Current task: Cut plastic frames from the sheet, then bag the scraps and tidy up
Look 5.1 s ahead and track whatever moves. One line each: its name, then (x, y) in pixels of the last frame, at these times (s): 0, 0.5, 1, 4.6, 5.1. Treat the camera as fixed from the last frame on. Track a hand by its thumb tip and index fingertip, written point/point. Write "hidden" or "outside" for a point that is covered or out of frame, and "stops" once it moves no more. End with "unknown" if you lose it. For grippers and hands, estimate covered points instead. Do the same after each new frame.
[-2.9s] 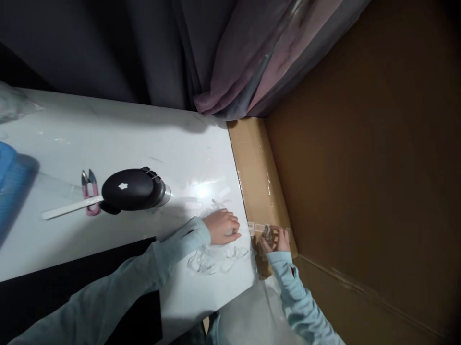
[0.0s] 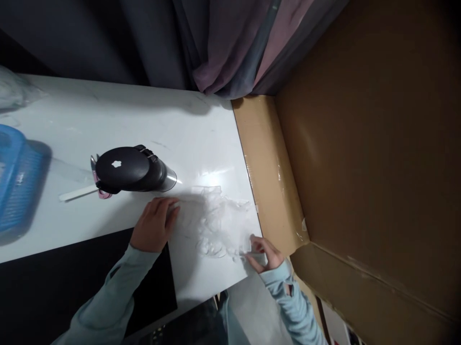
bunch of white plastic scraps: (225, 230) (226, 228) (240, 228) (282, 295) outside
large translucent plastic bag: (252, 313) (252, 313) (252, 313) outside outside
left hand: (177, 209)/(180, 203) (204, 216)/(201, 196) (232, 256)/(239, 232) (251, 271)/(274, 254) outside
right hand: (248, 255)/(249, 247) (247, 245)/(240, 249) (235, 247)/(252, 221) outside outside

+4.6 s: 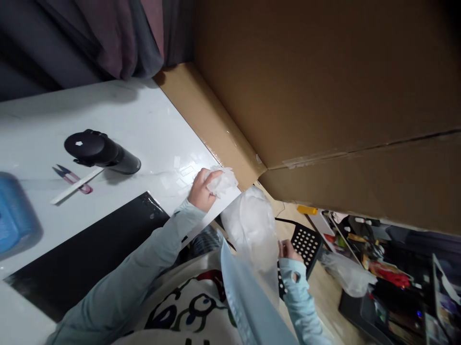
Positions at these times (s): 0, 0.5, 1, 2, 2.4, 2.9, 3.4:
bunch of white plastic scraps: (222, 182) (324, 249) hidden hidden hidden hidden hidden
large translucent plastic bag: (252, 228) (258, 223) (271, 236) (245, 220) stops
small clear plastic frames: (189, 172) (189, 172) (189, 172) (189, 172) (189, 172) (197, 183) (196, 179)
left hand: (213, 189)/(222, 172) (304, 251)/(324, 239) (268, 246)/(275, 246) (169, 180)/(169, 180) (186, 192)/(185, 186) (201, 211)/(200, 214) (202, 193)/(199, 194)
right hand: (281, 239)/(281, 247) (310, 212)/(314, 226) (319, 208)/(328, 223) (239, 167)/(240, 163) (206, 183)/(208, 181) (205, 203)/(201, 199) (196, 185)/(195, 178)

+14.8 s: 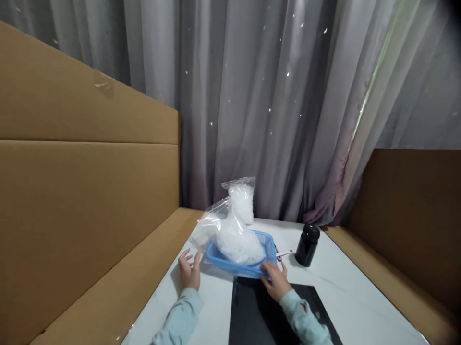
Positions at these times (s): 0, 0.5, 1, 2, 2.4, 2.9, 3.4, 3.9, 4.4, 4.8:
blue plastic basket: (242, 256) (241, 256) (242, 252) (251, 249) stops
red-striped zip bag of white plastic pieces: (233, 238) (224, 234) (266, 227) (357, 312) outside hidden hidden hidden hidden hidden
left hand: (200, 251)/(193, 250) (214, 252)/(209, 246) (224, 256)/(218, 239) (279, 203)/(280, 213) (279, 197)/(279, 210) (250, 245)/(248, 234) (235, 235)/(230, 234) (247, 243)/(241, 239) (240, 246)/(236, 245) (241, 260)/(236, 258)
right hand: (259, 270)/(257, 269) (237, 206)/(239, 205) (288, 207)/(285, 206) (306, 287)/(301, 286) (334, 283)/(319, 276) (344, 274)/(334, 255) (326, 248)/(321, 247) (345, 263)/(338, 257) (363, 268)/(355, 268) (382, 282)/(374, 283)

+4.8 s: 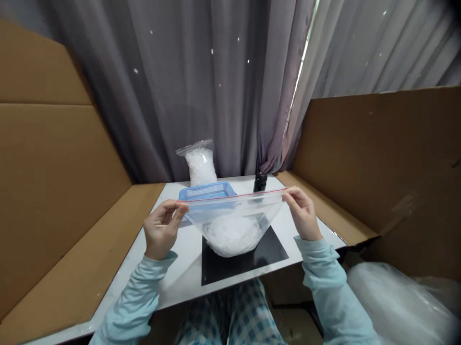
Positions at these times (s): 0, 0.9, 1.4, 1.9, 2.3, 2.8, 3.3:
red-striped zip bag of white plastic pieces: (233, 225) (232, 240) (236, 236) (239, 233) stops
left hand: (186, 207)/(185, 207) (203, 236)/(204, 237) (197, 227)/(196, 229) (244, 243)/(236, 216) (241, 230)/(236, 223) (241, 227)/(239, 226) (241, 226)/(242, 224)
right hand: (285, 193)/(282, 195) (235, 227)/(234, 231) (285, 210)/(281, 209) (248, 240)/(244, 212) (248, 227)/(246, 219) (245, 223)/(241, 218) (244, 220)/(238, 220)

